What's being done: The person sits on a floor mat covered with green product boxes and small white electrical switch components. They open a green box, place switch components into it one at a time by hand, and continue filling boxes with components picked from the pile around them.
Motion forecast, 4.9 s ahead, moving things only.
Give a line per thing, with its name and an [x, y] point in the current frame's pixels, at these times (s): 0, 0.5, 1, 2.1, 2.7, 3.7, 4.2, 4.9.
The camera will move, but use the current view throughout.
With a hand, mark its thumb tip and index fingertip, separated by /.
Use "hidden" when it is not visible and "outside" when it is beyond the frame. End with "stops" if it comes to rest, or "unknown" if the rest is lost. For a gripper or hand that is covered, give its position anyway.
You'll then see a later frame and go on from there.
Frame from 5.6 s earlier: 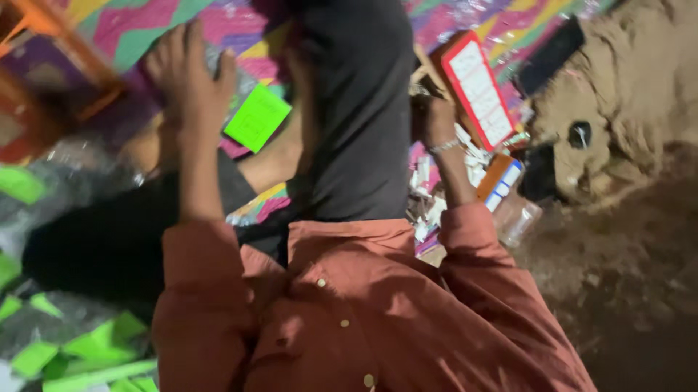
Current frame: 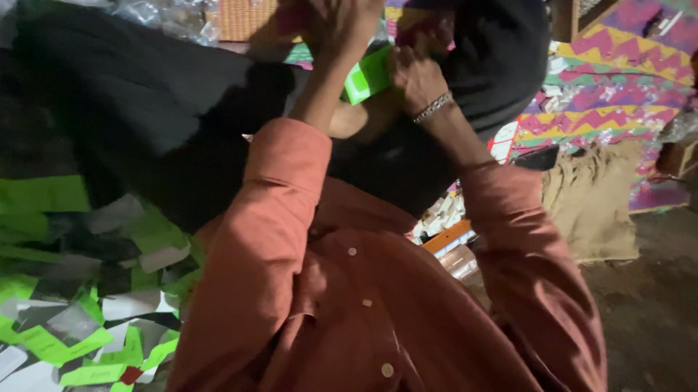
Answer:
large green and black carton: [369, 71] [370, 64] [372, 62] [381, 55] [382, 50] [378, 38] [389, 28] [395, 17]
right hand: [397, 69]/[391, 41] [397, 37]/[397, 27] [394, 41]/[385, 21] [395, 34]/[392, 19] [422, 6]/outside [398, 48]/[395, 62] [407, 51]/[398, 63] [404, 38]/[407, 31]

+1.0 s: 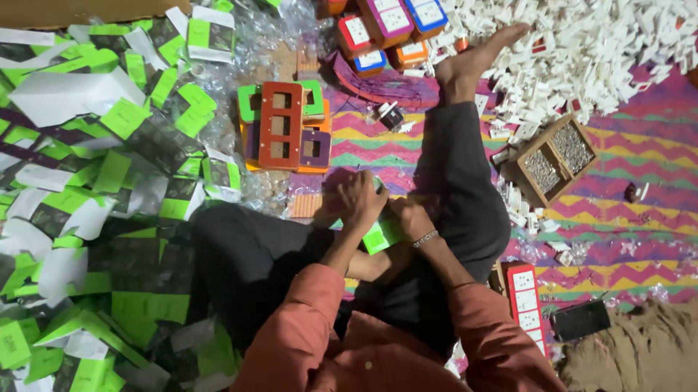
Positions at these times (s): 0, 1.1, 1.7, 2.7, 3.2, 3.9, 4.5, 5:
large green and black carton: [378, 222] [383, 217] [383, 214] [380, 208] [386, 201] [389, 196] stops
left hand: [388, 182]/[370, 171] [396, 179]/[383, 163] [395, 176]/[380, 161] [386, 200]/[384, 200] [395, 205]/[393, 203] [401, 212]/[404, 197] stops
right hand: [392, 209]/[384, 198] [390, 205]/[387, 197] [406, 189]/[404, 182] [398, 214]/[397, 223] [403, 215]/[399, 222] [401, 208]/[404, 204] [405, 212]/[403, 209] [400, 211]/[406, 210]

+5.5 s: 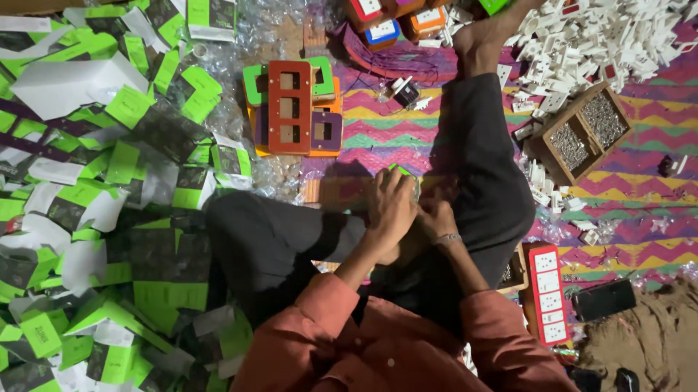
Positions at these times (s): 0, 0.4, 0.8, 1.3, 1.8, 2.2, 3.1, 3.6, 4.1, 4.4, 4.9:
large green and black carton: [401, 182] [398, 197] [399, 200] [401, 200] [390, 204] [385, 199] [378, 199] [387, 199] [380, 195] [374, 195] [388, 187]
left hand: [410, 199]/[411, 184] [401, 191]/[403, 176] [402, 187]/[402, 182] [396, 172]/[393, 164] [401, 180]/[386, 160] [396, 183]/[378, 157] [395, 178]/[375, 145] [393, 173]/[392, 153] [363, 193]/[351, 165] [349, 201]/[347, 171] [368, 175]/[362, 146]
right hand: [410, 203]/[417, 201] [412, 203]/[414, 208] [414, 207]/[421, 205] [425, 192]/[428, 185] [542, 233]/[539, 228] [519, 306]/[520, 301] [386, 188]/[398, 163] [408, 173]/[410, 170] [418, 183]/[421, 177] [388, 212]/[407, 182] [400, 192]/[406, 163]

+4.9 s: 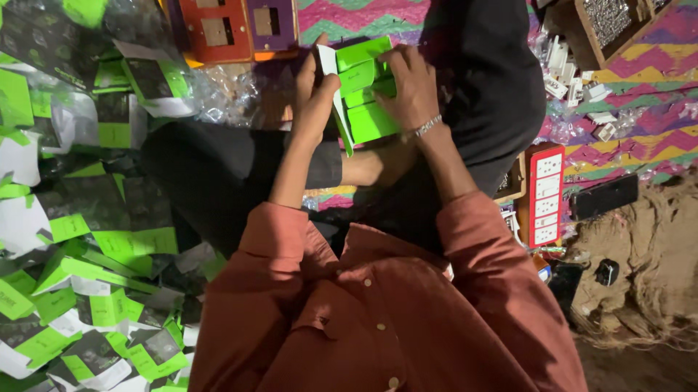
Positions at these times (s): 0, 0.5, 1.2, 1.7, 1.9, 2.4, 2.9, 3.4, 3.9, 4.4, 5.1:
small green and grey switch box: [371, 120] [372, 122] [395, 141] [396, 161] [396, 158] [392, 150] [379, 133] [372, 138] [402, 180] [380, 244] [414, 91]
bunch of white switch components: hidden hidden hidden [394, 168] [394, 162] [386, 150] hidden hidden hidden hidden hidden
left hand: [335, 79]/[325, 36] [340, 78]/[353, 50] [383, 153]/[383, 123] [378, 175]/[381, 135] [384, 159]/[379, 134] [347, 139]/[369, 121] [365, 126]/[368, 114] [378, 142]/[360, 93] [406, 182]/[413, 150] [411, 312]/[376, 270] [288, 99]/[285, 79]
right hand: [378, 97]/[383, 56] [376, 90]/[381, 59] [434, 118]/[419, 134] [450, 137]/[431, 160] [448, 146]/[425, 154] [442, 131]/[423, 147] [371, 147]/[369, 126] [379, 132]/[376, 115] [415, 165]/[417, 131] [388, 176]/[380, 139] [360, 127]/[362, 93]

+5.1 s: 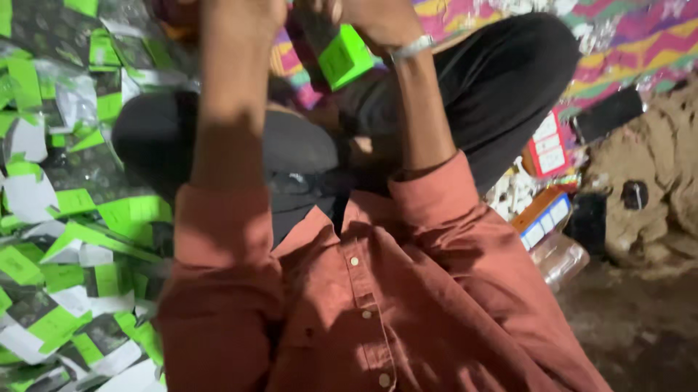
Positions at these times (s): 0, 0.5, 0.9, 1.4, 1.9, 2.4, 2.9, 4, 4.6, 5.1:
large green and black carton: [336, 49] [336, 49] [336, 49] [336, 49] [322, 41] [309, 47] [298, 49] [302, 45] [334, 34] [334, 34]
small green and grey switch box: hidden hidden hidden hidden hidden [314, 42] hidden [314, 52] outside outside
left hand: [254, 21]/outside outside outside outside [324, 19]/outside [289, 76]/[280, 67] [303, 90]/[302, 84] [306, 83]/[297, 61] outside outside
right hand: [325, 39]/[323, 8] outside outside outside outside outside [314, 69]/[298, 43] [312, 71]/[318, 31] outside [341, 14]/outside

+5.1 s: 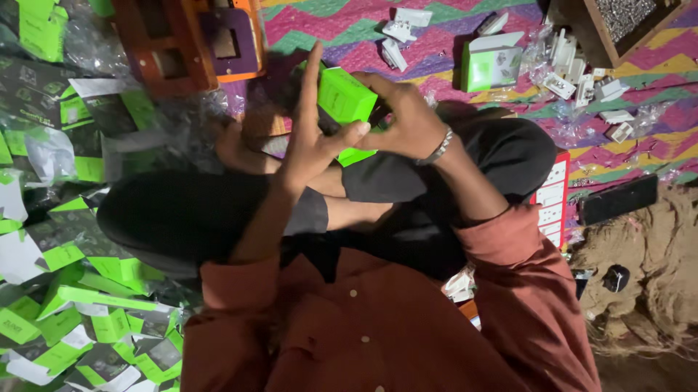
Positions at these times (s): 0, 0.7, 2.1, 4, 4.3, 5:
small green and grey switch box: [346, 98] [333, 82] [383, 43] [385, 44] [389, 45] hidden
left hand: [357, 127]/[314, 49] [352, 98]/[305, 42] [375, 64]/[387, 10] [378, 47]/[370, 16] [366, 37]/[356, 18] [332, 17]/[356, 42]
right hand: [354, 134]/[350, 73] [364, 109]/[347, 66] unknown

